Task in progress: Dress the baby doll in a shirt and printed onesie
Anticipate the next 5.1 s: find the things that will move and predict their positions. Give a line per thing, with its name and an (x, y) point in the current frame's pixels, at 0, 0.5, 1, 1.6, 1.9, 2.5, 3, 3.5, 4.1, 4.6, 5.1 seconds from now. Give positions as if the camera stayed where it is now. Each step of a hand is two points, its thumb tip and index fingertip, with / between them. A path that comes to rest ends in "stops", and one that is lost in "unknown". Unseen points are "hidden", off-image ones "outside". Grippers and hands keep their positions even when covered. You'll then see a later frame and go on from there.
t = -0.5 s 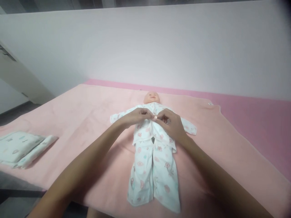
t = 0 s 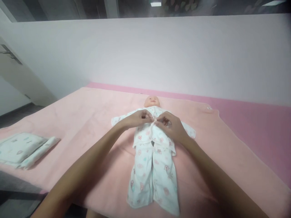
left hand: (154, 122)/(152, 120) (155, 115)/(155, 114) (154, 116)/(152, 117) (154, 114)/(152, 116) (156, 114)/(151, 117) (155, 113)/(153, 115) (154, 113)/(150, 113) (154, 107)/(153, 108) (154, 106)/(153, 108) (153, 105)/(154, 106) (157, 108)/(153, 110)
right hand: (156, 122)/(159, 122) (157, 115)/(158, 114) (157, 115)/(157, 114) (156, 114)/(157, 113) (155, 115)/(157, 114) (155, 114)/(158, 116) (156, 112)/(157, 113) (155, 107)/(156, 107) (155, 107)/(156, 108) (155, 107)/(154, 111) (155, 107)/(153, 110)

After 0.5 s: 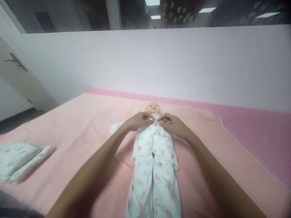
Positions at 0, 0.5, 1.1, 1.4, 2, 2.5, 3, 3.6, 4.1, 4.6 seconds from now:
left hand: (156, 123)/(156, 122) (154, 124)/(153, 125) (155, 123)/(152, 124) (157, 123)/(152, 125) (156, 121)/(154, 124) (154, 121)/(151, 121) (155, 114)/(154, 115) (154, 113)/(154, 115) (154, 113)/(155, 114) (158, 116)/(154, 117)
right hand: (158, 124)/(159, 122) (158, 123)/(158, 122) (157, 122)/(158, 121) (156, 123)/(158, 122) (156, 122)/(159, 124) (157, 121)/(158, 121) (156, 115)/(157, 114) (156, 114)/(157, 115) (156, 114)/(154, 118) (155, 114)/(154, 117)

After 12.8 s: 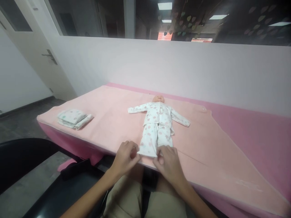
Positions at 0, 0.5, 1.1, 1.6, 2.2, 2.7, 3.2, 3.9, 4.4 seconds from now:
left hand: (135, 154)/(137, 152) (146, 163)/(146, 158) (156, 152)/(157, 152) (156, 162)/(156, 162) (131, 107)/(130, 107) (129, 106)/(127, 107) (128, 105)/(127, 104) (137, 109)/(136, 105) (140, 115)/(141, 113)
right hand: (158, 156)/(158, 157) (173, 161)/(176, 156) (173, 162)/(174, 160) (175, 169)/(175, 166) (188, 120)/(189, 119) (186, 119)/(188, 120) (191, 116)/(193, 117) (180, 121)/(181, 112) (175, 126)/(174, 119)

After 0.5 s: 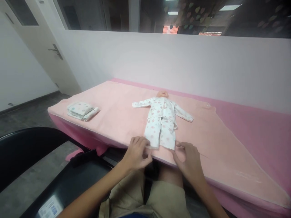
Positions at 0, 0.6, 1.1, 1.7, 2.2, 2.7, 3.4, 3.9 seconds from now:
left hand: (150, 152)/(150, 147) (159, 143)/(160, 143) (159, 152)/(159, 152) (135, 102)/(134, 102) (133, 100)/(131, 101) (132, 99)/(131, 99) (141, 104)/(140, 99) (144, 109)/(145, 107)
right hand: (175, 152)/(178, 147) (175, 153)/(176, 151) (177, 159)/(176, 156) (191, 116)/(192, 115) (189, 114)/(191, 116) (194, 111)/(196, 113) (183, 116)/(184, 108) (178, 120)/(177, 114)

